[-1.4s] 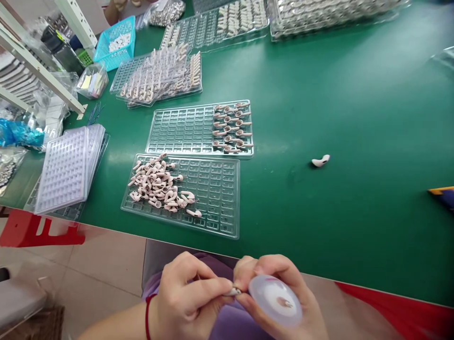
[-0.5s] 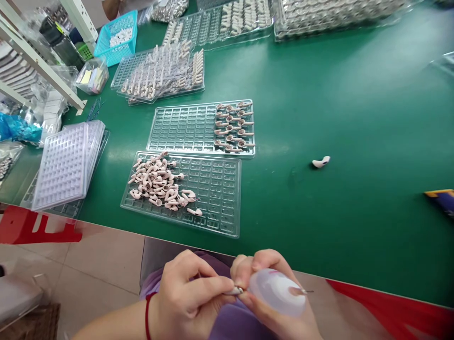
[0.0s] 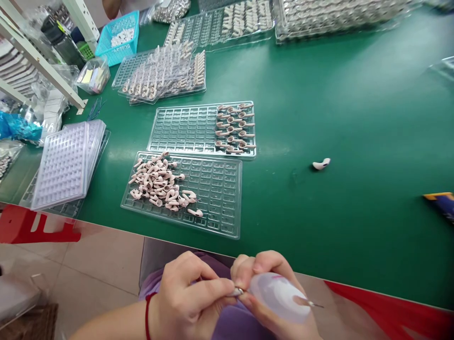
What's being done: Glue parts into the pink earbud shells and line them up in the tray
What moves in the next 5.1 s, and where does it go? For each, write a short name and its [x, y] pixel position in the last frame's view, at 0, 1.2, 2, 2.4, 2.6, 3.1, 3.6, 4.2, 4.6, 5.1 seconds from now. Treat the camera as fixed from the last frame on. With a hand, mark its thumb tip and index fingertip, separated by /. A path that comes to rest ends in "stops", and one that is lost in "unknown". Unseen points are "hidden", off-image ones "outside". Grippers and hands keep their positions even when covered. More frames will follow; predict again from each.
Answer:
translucent needle-tip glue bottle: [279, 297] [270, 277] [258, 283] [256, 283] [256, 284] [257, 285] [241, 295] [227, 284] [225, 285] [221, 285]
pink earbud shell: [236, 292] [222, 278] [196, 241] [196, 242] [196, 241] [197, 242] [207, 262] [207, 260] stops
left hand: [228, 293]/[236, 289] [219, 280]/[225, 275] [189, 243]/[196, 241] [190, 243]/[196, 242] [190, 244]/[196, 241] [190, 243]/[196, 240] [212, 268]/[216, 269] [212, 260]/[215, 271] [213, 259]/[214, 270] [212, 259]/[212, 268]
right hand: [247, 291]/[259, 277] [255, 294]/[257, 262] [249, 287]/[249, 259] [249, 282]/[246, 260] [248, 285]/[246, 261] [251, 285]/[249, 263] [231, 278]/[230, 270] [233, 267]/[220, 267] [231, 268]/[217, 267] [227, 268]/[214, 267]

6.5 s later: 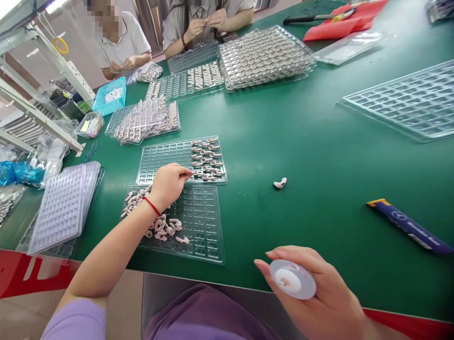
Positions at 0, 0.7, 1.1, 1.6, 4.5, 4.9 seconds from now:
translucent needle-tip glue bottle: [292, 279] [296, 278] [293, 276] [249, 257] hidden [220, 323]
pink earbud shell: hidden hidden [181, 228] [200, 233] [193, 285] [198, 293]
left hand: [187, 176]/[194, 176] [181, 208]/[184, 211] [188, 230]/[179, 227] [203, 242]/[207, 231] [186, 288]/[193, 279] [204, 295]/[208, 305]
right hand: [261, 264]/[275, 257] [261, 264]/[275, 257] [259, 264]/[272, 257] [226, 253]/[232, 243] unknown

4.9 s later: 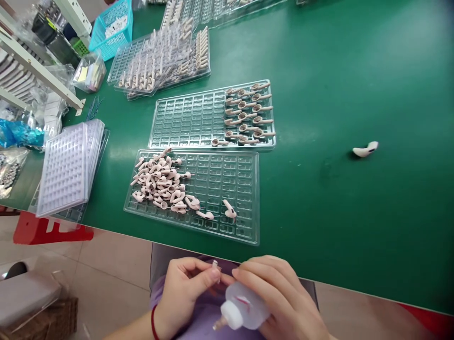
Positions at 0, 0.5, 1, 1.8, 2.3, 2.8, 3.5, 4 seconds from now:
translucent needle-tip glue bottle: [245, 305] [241, 303] [239, 304] [238, 304] [247, 310] [265, 322] [365, 272] [373, 275]
pink earbud shell: [215, 266] [217, 265] [218, 265] [217, 267] [217, 269] [224, 280] [217, 126] [222, 128]
left hand: [222, 271]/[225, 278] [225, 266]/[225, 277] [224, 265]/[225, 278] [224, 263]/[224, 273] [224, 276]/[226, 278] [221, 283]/[225, 275] [210, 130]/[219, 130] [221, 135]/[219, 138]
right hand: [245, 280]/[233, 280] [240, 278]/[230, 278] [237, 280]/[228, 278] [238, 278]/[226, 278] [241, 281]/[234, 283] [247, 283]/[248, 290] [299, 241]/[329, 240] [307, 242]/[336, 244]

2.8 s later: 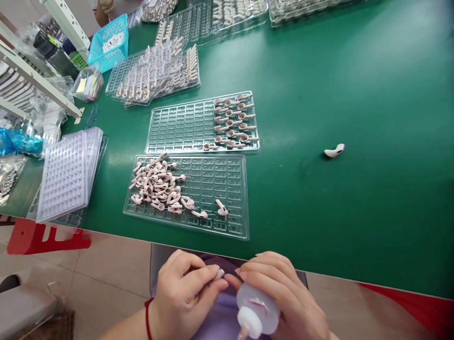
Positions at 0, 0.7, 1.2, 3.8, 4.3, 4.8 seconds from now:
translucent needle-tip glue bottle: [257, 310] [337, 258] [343, 259] [270, 285] [270, 286] [260, 293]
pink earbud shell: [219, 274] [207, 135] [211, 136] stops
pink earbud shell: [221, 208] [221, 208] [221, 208] [202, 243] [202, 243] [204, 249]
left hand: [217, 278]/[220, 270] [203, 137]/[210, 137] [212, 141]/[210, 143] [197, 246]/[202, 242] [198, 245]/[202, 241] [200, 253]/[205, 247]
right hand: [240, 276]/[241, 282] [284, 235]/[307, 231] [290, 235]/[312, 233] [259, 282]/[248, 262] [261, 282]/[250, 260] unknown

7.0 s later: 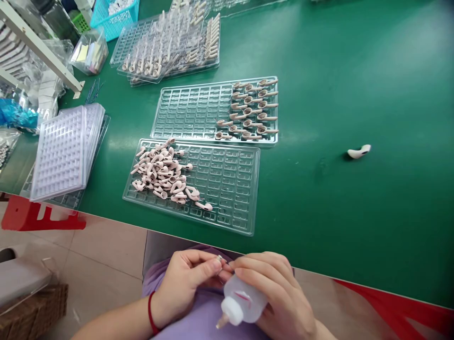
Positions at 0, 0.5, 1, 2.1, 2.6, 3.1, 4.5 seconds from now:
translucent needle-tip glue bottle: [243, 298] [238, 286] [235, 284] [301, 320] [310, 313] [288, 324] [334, 246]
pink earbud shell: [221, 262] [216, 255] [216, 254] [221, 266] [223, 269] [225, 271] [220, 98]
left hand: [223, 262]/[227, 266] [222, 254]/[226, 265] [223, 252]/[224, 263] [227, 271]/[223, 263] [229, 275]/[224, 268] [227, 274]/[227, 270] [205, 103]/[215, 105]
right hand: [238, 274]/[235, 279] [238, 268]/[230, 267] [235, 266]/[228, 266] [257, 288]/[274, 290] [256, 281]/[276, 276] [247, 300]/[263, 302] [299, 234]/[315, 222]

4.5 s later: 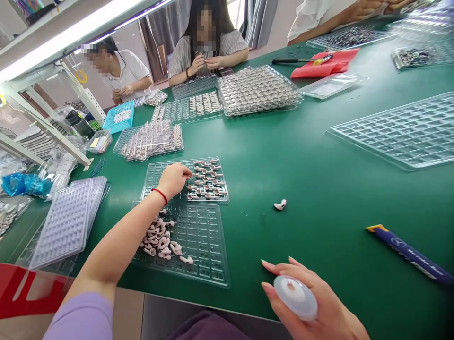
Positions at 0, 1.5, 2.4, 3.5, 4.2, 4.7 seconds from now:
translucent needle-tip glue bottle: [295, 297] [301, 298] [306, 299] [293, 310] [250, 321] [250, 338]
pink earbud shell: hidden hidden hidden [197, 268] [192, 301] [187, 294]
left hand: [185, 176]/[193, 176] [191, 188]/[191, 189] [160, 230]/[160, 217] [198, 274]/[202, 271] [199, 317]/[193, 300] [180, 298]/[187, 289]
right hand: [269, 287]/[277, 274] [270, 288]/[279, 274] [269, 290]/[279, 275] [259, 298]/[265, 284] [236, 327]/[240, 296] [245, 339]/[234, 309]

